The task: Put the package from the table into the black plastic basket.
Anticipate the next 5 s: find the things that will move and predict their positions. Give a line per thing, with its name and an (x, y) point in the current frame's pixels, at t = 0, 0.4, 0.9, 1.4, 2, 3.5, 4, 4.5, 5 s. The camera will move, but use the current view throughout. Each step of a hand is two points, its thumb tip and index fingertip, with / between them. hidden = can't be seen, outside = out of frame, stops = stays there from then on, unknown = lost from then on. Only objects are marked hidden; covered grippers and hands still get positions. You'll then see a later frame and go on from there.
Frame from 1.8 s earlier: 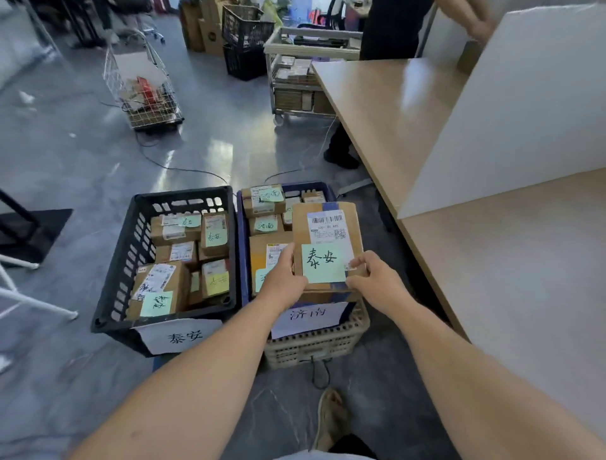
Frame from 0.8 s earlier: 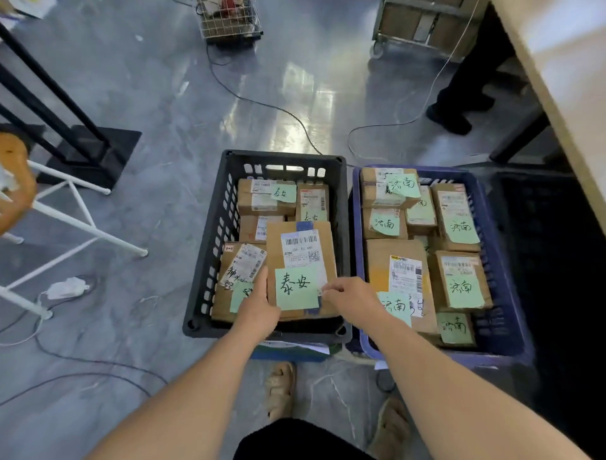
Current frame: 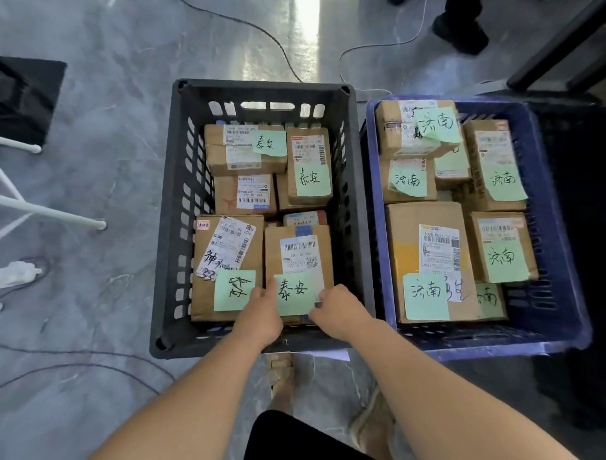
left hand: (274, 314)/(275, 270) (276, 300)/(273, 261) (355, 300)/(341, 246) outside outside unknown
right hand: (316, 308)/(318, 303) (324, 301)/(323, 290) (402, 304)/(404, 272) outside outside unknown

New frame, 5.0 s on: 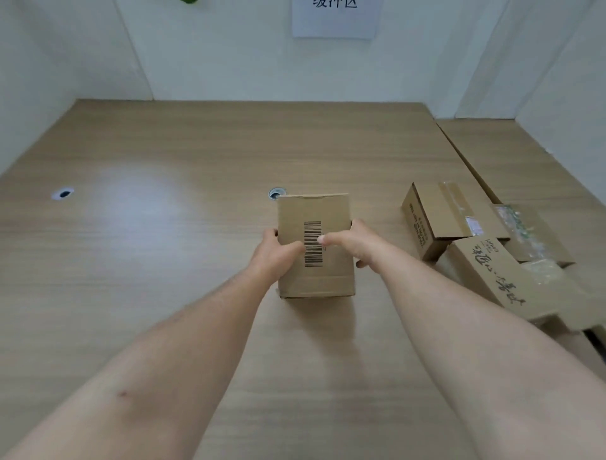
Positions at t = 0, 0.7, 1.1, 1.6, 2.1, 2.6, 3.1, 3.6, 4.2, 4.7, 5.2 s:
cardboard package with pink note: (315, 245) (136, 324) (62, 369) (21, 451) outside outside hidden hidden hidden hidden hidden
left hand: (303, 245)/(286, 235) (41, 305)/(62, 324) outside outside outside outside unknown
right hand: (317, 238)/(339, 230) (142, 274)/(167, 293) (80, 355)/(104, 320) (73, 442)/(27, 405) outside outside unknown

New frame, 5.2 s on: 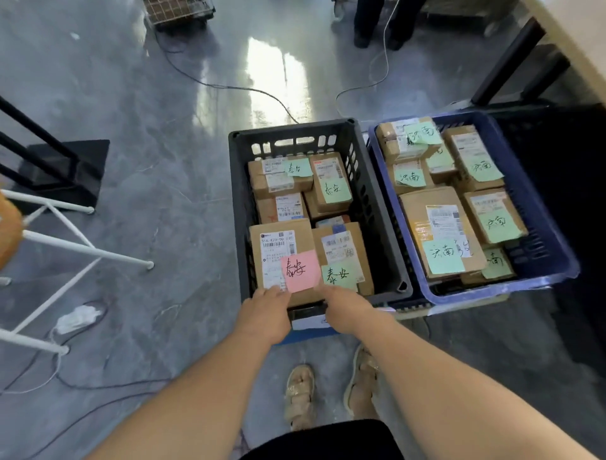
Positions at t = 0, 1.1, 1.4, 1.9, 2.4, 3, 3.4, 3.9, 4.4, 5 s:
left hand: (276, 312)/(286, 291) (534, 347)/(532, 283) outside unknown
right hand: (333, 309)/(316, 289) (601, 370)/outside outside unknown

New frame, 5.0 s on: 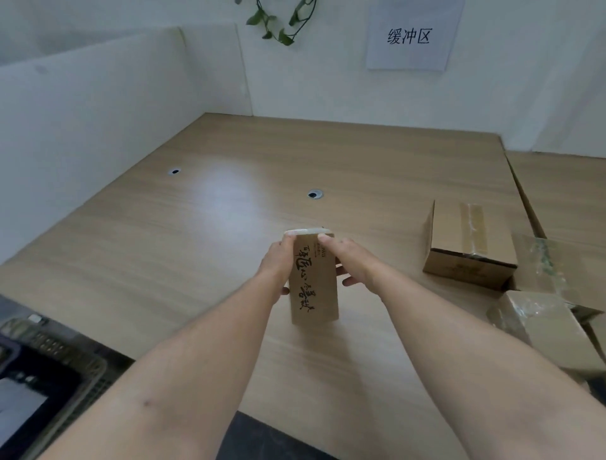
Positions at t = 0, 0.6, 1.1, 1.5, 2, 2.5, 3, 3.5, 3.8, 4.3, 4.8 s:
narrow cardboard package with yellow note: (312, 276) (180, 293) (53, 347) outside outside outside outside outside outside outside outside
left hand: (293, 235)/(302, 243) (154, 313)/(136, 263) (17, 377)/(13, 325) outside outside outside outside outside outside outside outside
right hand: (316, 235)/(320, 250) (194, 299)/(200, 248) (73, 347)/(57, 310) outside outside outside outside outside outside outside outside

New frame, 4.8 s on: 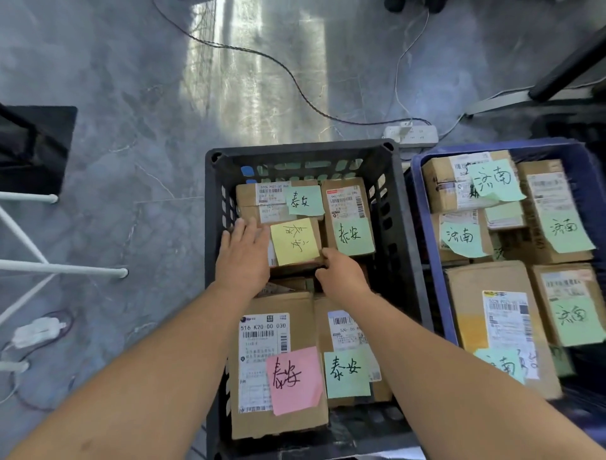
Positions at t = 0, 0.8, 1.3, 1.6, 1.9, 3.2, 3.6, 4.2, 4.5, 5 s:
left hand: (255, 258)/(264, 217) (454, 346)/(441, 278) outside unknown
right hand: (323, 267)/(322, 253) (480, 359)/(494, 311) outside unknown

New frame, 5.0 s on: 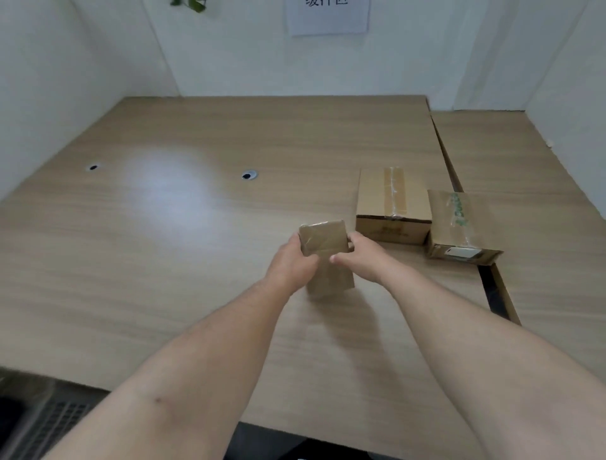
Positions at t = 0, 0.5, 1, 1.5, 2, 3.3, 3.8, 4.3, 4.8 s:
small taped cardboard package with green note: (327, 258) (193, 279) (21, 324) outside outside outside outside outside outside
left hand: (315, 257)/(315, 236) (161, 251)/(165, 265) outside outside outside outside outside outside outside
right hand: (330, 256)/(337, 243) (185, 269)/(208, 256) (3, 316)/(43, 307) outside outside outside outside outside outside

